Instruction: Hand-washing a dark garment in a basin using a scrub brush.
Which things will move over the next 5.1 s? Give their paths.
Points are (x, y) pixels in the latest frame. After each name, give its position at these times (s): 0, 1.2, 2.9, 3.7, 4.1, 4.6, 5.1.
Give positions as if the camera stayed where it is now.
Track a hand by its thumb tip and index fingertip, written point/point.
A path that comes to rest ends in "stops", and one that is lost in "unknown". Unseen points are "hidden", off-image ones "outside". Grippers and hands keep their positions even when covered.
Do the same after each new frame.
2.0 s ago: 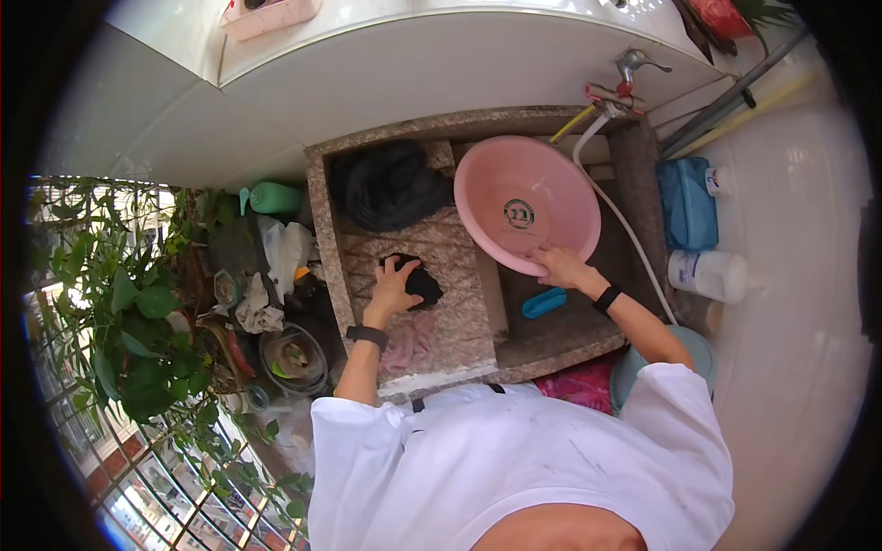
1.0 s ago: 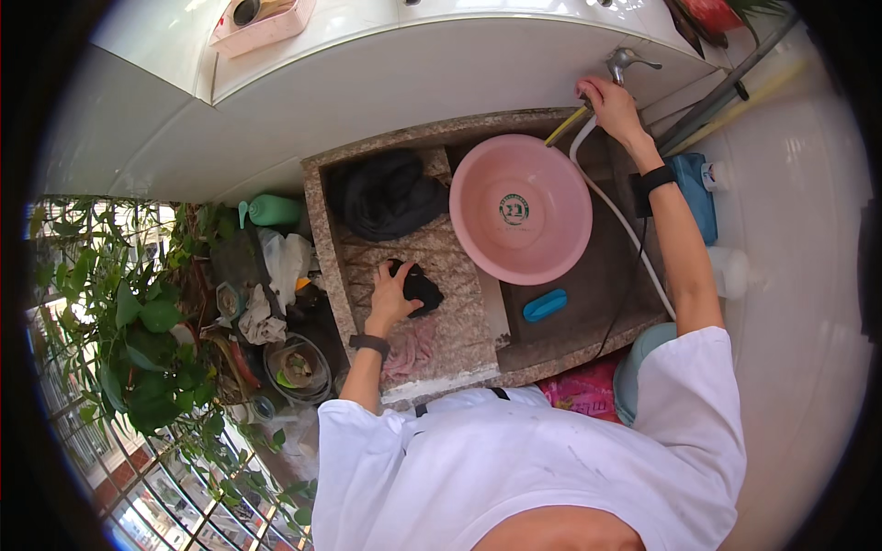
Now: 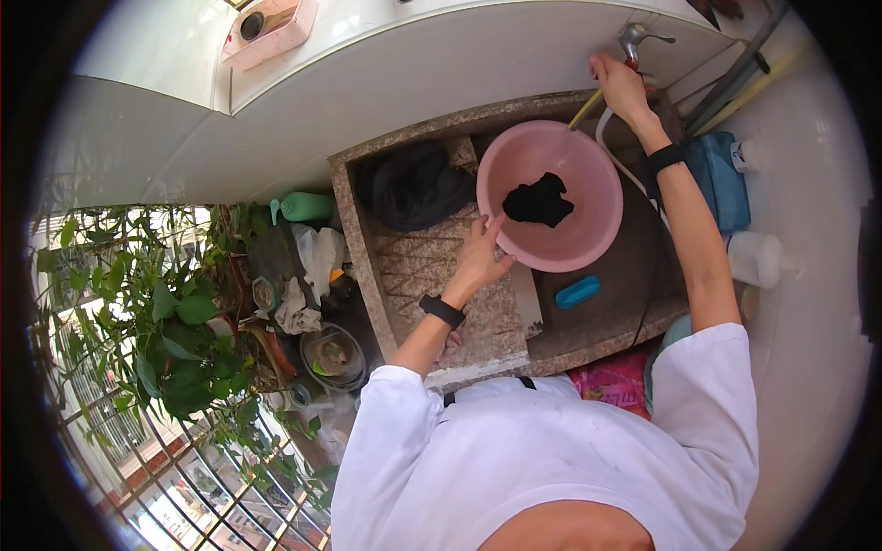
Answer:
small black garment: (539, 202) (539, 202) (562, 201) stops
left hand: (511, 259)/(501, 214) (528, 140)/(536, 144) (528, 218)/(516, 200) (595, 280)/(590, 261) (602, 298)/(598, 284) (596, 314)/(594, 303) (621, 282)/(611, 274)
right hand: (594, 58)/(597, 72) (545, 135)/(540, 142) (566, 167)/(562, 154) (549, 166)/(553, 155) (532, 199)/(527, 186) (572, 128)/(564, 128) (509, 215)/(503, 207)

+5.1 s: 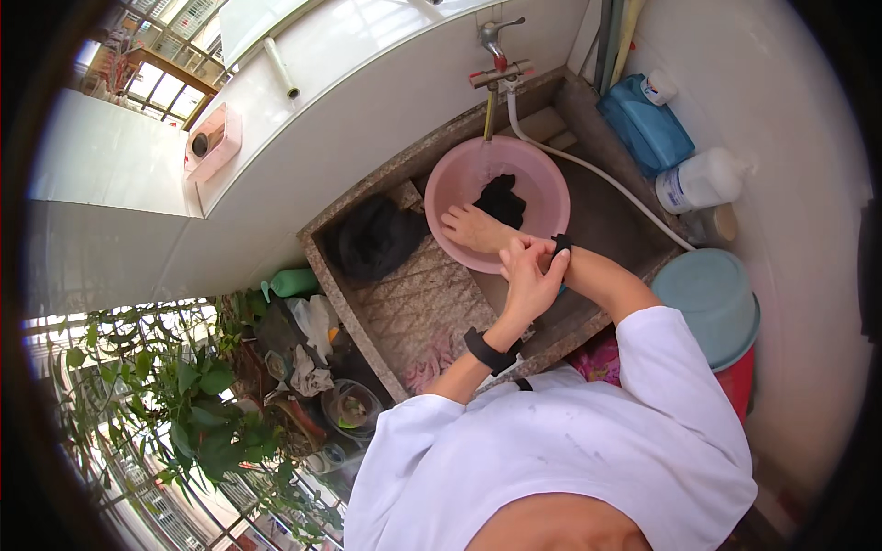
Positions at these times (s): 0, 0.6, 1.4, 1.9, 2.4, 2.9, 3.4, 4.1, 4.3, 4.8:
left hand: (566, 256)/(556, 253) (571, 269)/(559, 259) (547, 284)/(552, 258) (568, 297)/(560, 266) (577, 308)/(571, 284) (503, 259)/(499, 242) (417, 191)/(414, 180) (426, 147)/(420, 135) (437, 150)/(433, 137) (434, 151)/(432, 137)
right hand: (458, 236)/(450, 231) (483, 133)/(483, 136) (490, 136)/(489, 138) (500, 144)/(498, 146) (506, 179)/(505, 173) (491, 98)/(479, 77) (494, 100)/(486, 78) (418, 242)/(427, 224) (422, 250)/(429, 236) (418, 265)/(418, 261)

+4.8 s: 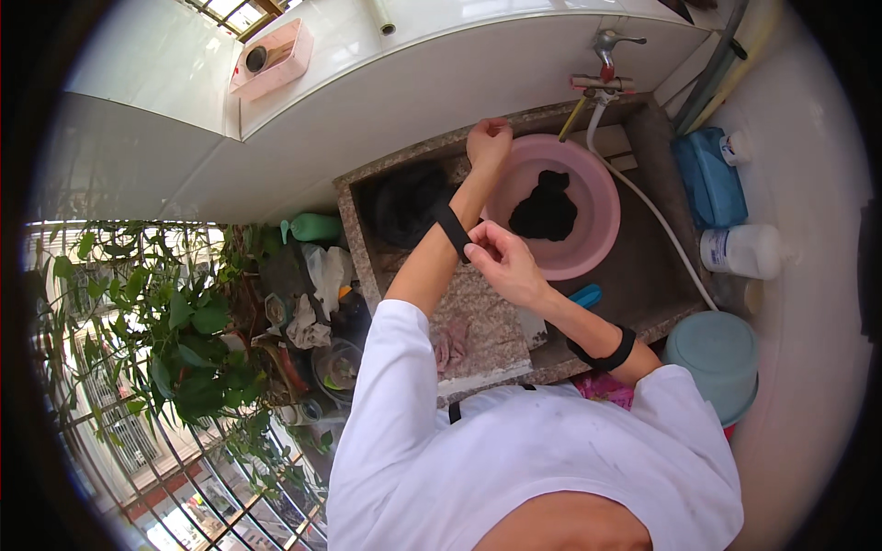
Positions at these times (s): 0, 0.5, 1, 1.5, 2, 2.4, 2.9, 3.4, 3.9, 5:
left hand: (506, 136)/(507, 121) (604, 162)/(616, 147) (602, 148)/(614, 133) (527, 131)/(532, 118) (503, 172)/(504, 163) (535, 216)/(542, 210) (541, 235)/(540, 233) (516, 201)/(516, 192) (535, 221)/(534, 218) (541, 230)/(528, 218)
right hand: (470, 253)/(470, 249) (493, 250)/(477, 237) (490, 272)/(480, 255) (476, 260)/(489, 237) (463, 254)/(473, 247) (505, 252)/(512, 255) (504, 229)/(503, 222) (539, 264)/(545, 252) (507, 223)/(507, 215) (583, 306)/(582, 296)

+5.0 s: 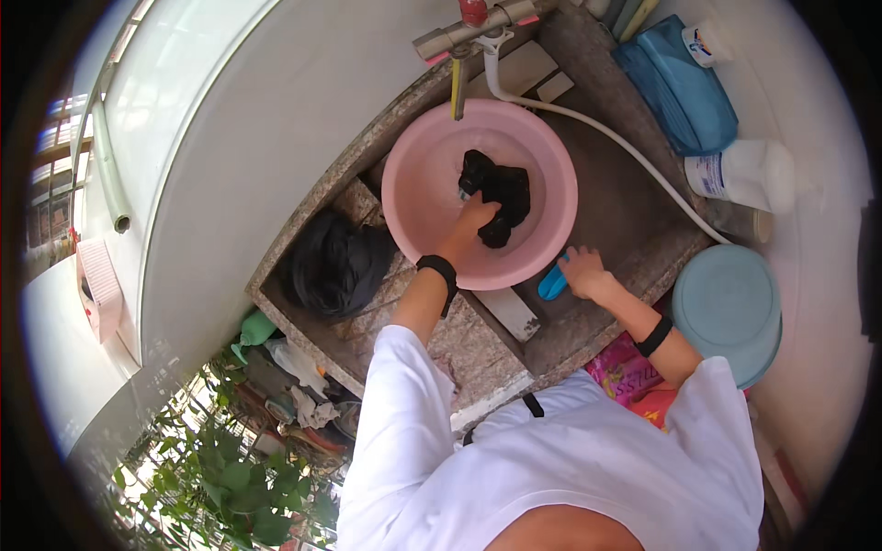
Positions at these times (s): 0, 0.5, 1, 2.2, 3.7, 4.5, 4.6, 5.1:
small black garment: (498, 194) (480, 189) (483, 204) (476, 195) (473, 194) (477, 196) (474, 199) (478, 187)
blue scrub brush: (555, 281) (547, 273) (477, 166) (487, 150) (505, 143) (502, 143) (465, 182) (453, 208)
left hand: (500, 203)/(481, 190) (475, 193)/(450, 185) (474, 212)/(473, 205) (458, 217)/(463, 208) (453, 208)/(460, 204) (447, 217)/(461, 208) (449, 217)/(464, 207) (442, 224)/(457, 215)
right hand: (576, 278)/(571, 265) (556, 277)/(559, 261) (484, 184)/(471, 166) (487, 176)/(479, 156) (513, 162)/(504, 146) (501, 170)/(493, 152) (478, 194)/(472, 176) (474, 212)/(464, 194)

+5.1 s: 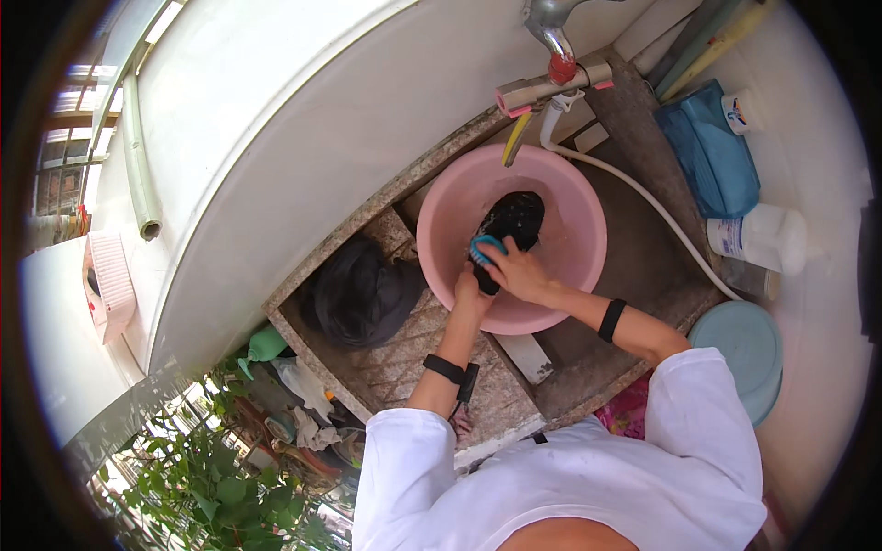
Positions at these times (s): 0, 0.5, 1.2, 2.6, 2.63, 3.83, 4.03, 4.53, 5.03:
small black garment: (510, 230) (499, 243) (519, 242) (518, 245) (521, 243) (509, 220) (516, 226) (491, 221) (522, 216)
blue scrub brush: (487, 249) (540, 208) (562, 188) (547, 197) (550, 196) (532, 195) (529, 193) (516, 208) (519, 218)
left hand: (468, 262)/(484, 255) (470, 255)/(473, 254) (478, 241)/(477, 251) (483, 241)/(503, 235) (481, 243)/(499, 238) (518, 257)/(500, 240) (503, 254)/(497, 246) (454, 239)/(450, 223) (468, 247)/(473, 238)
right hand: (503, 254)/(495, 235) (542, 238)/(532, 220) (557, 210)/(557, 199) (539, 220)/(532, 200) (541, 217)/(537, 196) (532, 212)/(530, 190) (533, 211)/(528, 190) (514, 232)/(508, 213) (519, 239)/(514, 220)

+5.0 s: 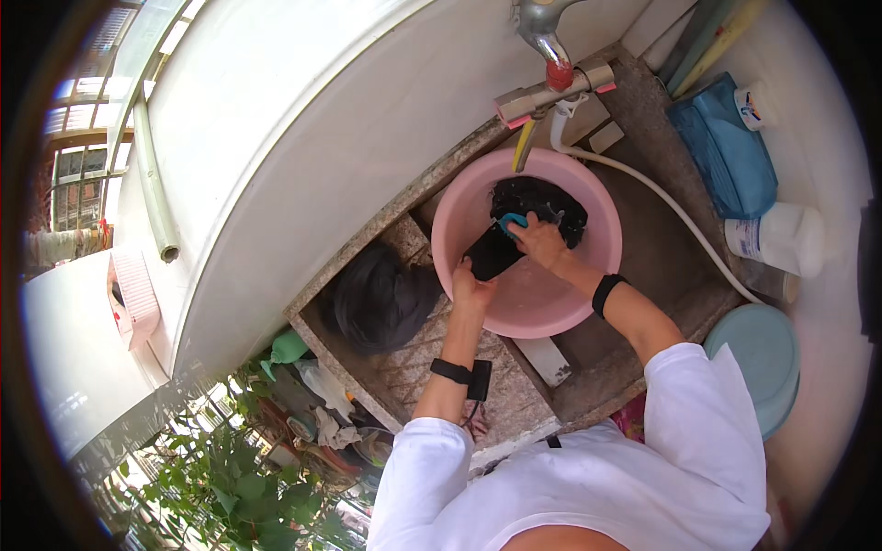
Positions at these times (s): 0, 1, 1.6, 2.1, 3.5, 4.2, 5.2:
small black garment: (517, 223) (496, 234) (509, 237) (504, 235) (510, 239) (499, 241) (499, 226)
blue scrub brush: (514, 225) (520, 224) (542, 209) (529, 218) (504, 229) (536, 236) (539, 224)
left hand: (465, 259)/(470, 249) (444, 247)/(454, 246) (469, 239)/(479, 238) (479, 239)/(495, 239) (472, 262)/(488, 252) (461, 252)/(472, 249) (497, 236)/(487, 238)
right hand: (516, 246)/(509, 228) (524, 241)/(523, 220) (544, 229)/(541, 204) (527, 251)/(529, 237) (514, 250)/(506, 234) (529, 230)/(533, 212) (531, 218)/(538, 201)

